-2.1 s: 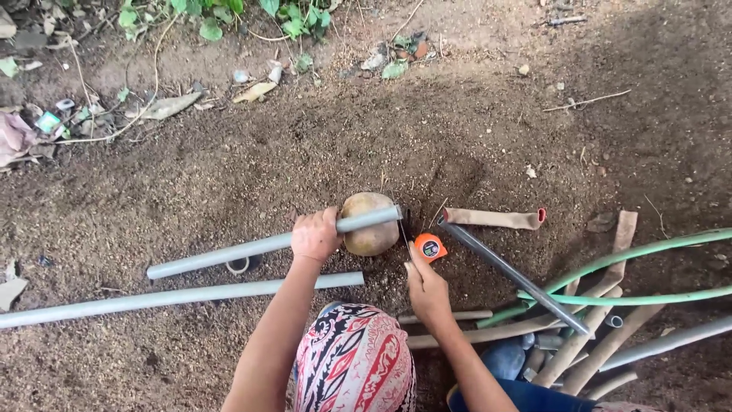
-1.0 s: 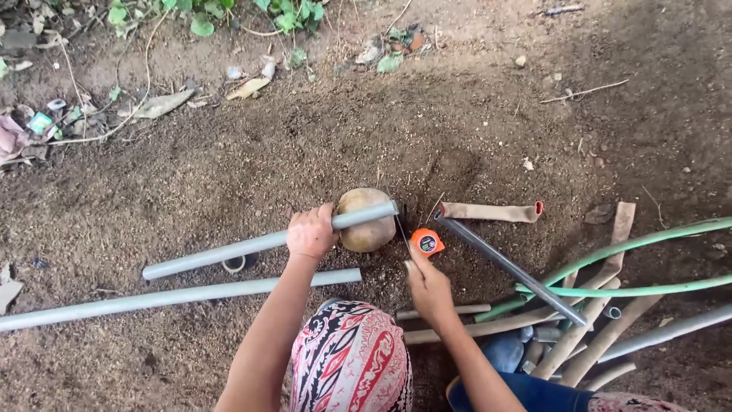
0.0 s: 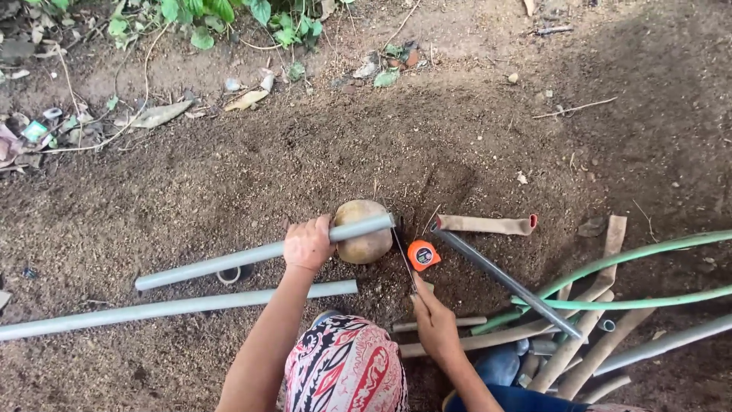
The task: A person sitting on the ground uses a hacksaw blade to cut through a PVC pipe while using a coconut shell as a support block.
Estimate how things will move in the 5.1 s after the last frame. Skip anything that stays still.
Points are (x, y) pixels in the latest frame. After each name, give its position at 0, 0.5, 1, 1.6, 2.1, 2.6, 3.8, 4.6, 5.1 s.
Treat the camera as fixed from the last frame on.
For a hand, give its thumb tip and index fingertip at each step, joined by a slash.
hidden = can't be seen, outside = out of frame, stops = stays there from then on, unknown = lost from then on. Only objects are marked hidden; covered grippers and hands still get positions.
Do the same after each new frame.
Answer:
thin hacksaw blade: (401, 251) (399, 239) (397, 233) (402, 246) (402, 233) (398, 230) (402, 243) (402, 248) (405, 255)
right hand: (413, 298)/(414, 272) (411, 292)/(413, 264) (405, 275)/(407, 252) (414, 295)/(415, 271) (405, 268)/(405, 244) (404, 264)/(404, 240) (413, 292)/(413, 265) (411, 298)/(414, 273) (420, 309)/(419, 286)

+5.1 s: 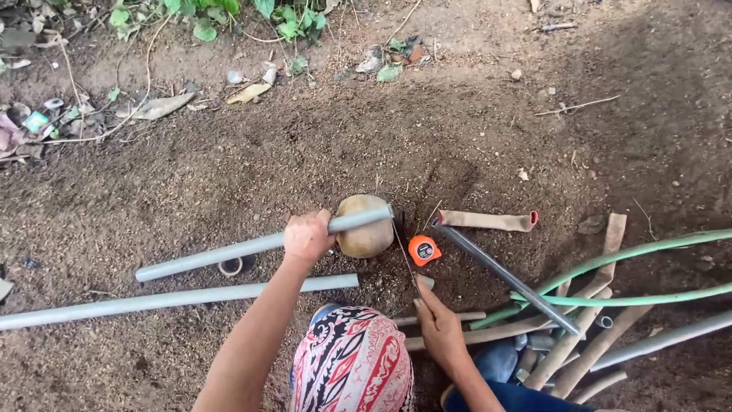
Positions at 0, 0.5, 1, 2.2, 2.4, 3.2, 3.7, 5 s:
thin hacksaw blade: (404, 253) (399, 246) (400, 246) (399, 238) (397, 238) (395, 231) (396, 235) (400, 237)
right hand: (418, 307)/(417, 284) (409, 287)/(410, 263) (409, 288)/(410, 264) (408, 284)/(410, 259) (406, 275)/(407, 252) (403, 271)/(402, 248) (402, 271)/(403, 248) (403, 279)/(404, 253)

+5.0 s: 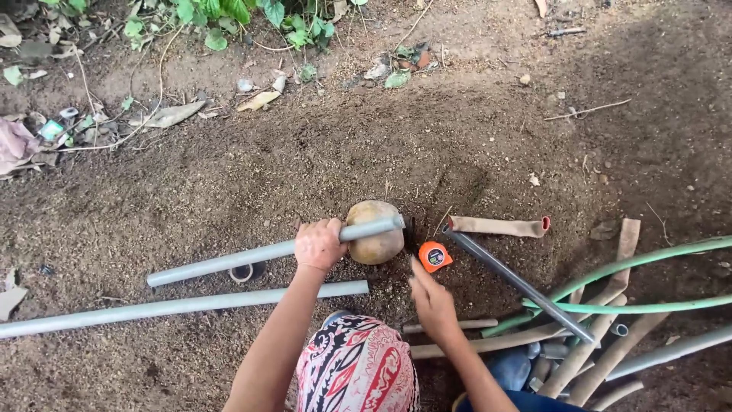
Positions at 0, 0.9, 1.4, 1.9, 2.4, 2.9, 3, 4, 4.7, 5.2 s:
thin hacksaw blade: (408, 243) (415, 261) (410, 255) (410, 247) (407, 235) (408, 247) (411, 252) (406, 241) (407, 249) (407, 243)
right hand: (411, 285)/(412, 259) (429, 316)/(430, 289) (419, 300)/(422, 275) (419, 292)/(419, 267) (415, 272)/(415, 248) (417, 289)/(418, 266) (420, 297)/(422, 273) (414, 280)/(414, 257) (416, 294)/(417, 271) (414, 281)/(416, 257)

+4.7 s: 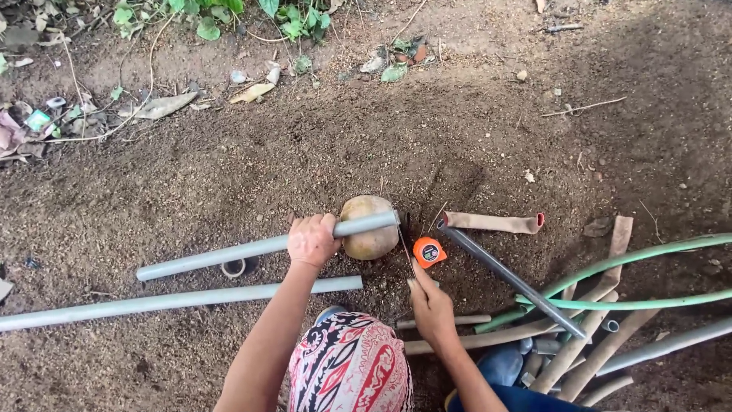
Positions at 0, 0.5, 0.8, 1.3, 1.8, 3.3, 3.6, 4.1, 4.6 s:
thin hacksaw blade: (404, 243) (403, 236) (403, 240) (404, 240) (406, 254) (406, 255) (401, 246) (407, 256) (426, 248)
right hand: (412, 288)/(413, 264) (410, 275)/(413, 251) (412, 283)/(414, 258) (412, 285)/(414, 259) (415, 301)/(420, 276) (418, 308)/(420, 281) (409, 290)/(411, 263) (417, 305)/(419, 280) (431, 307)/(436, 277)

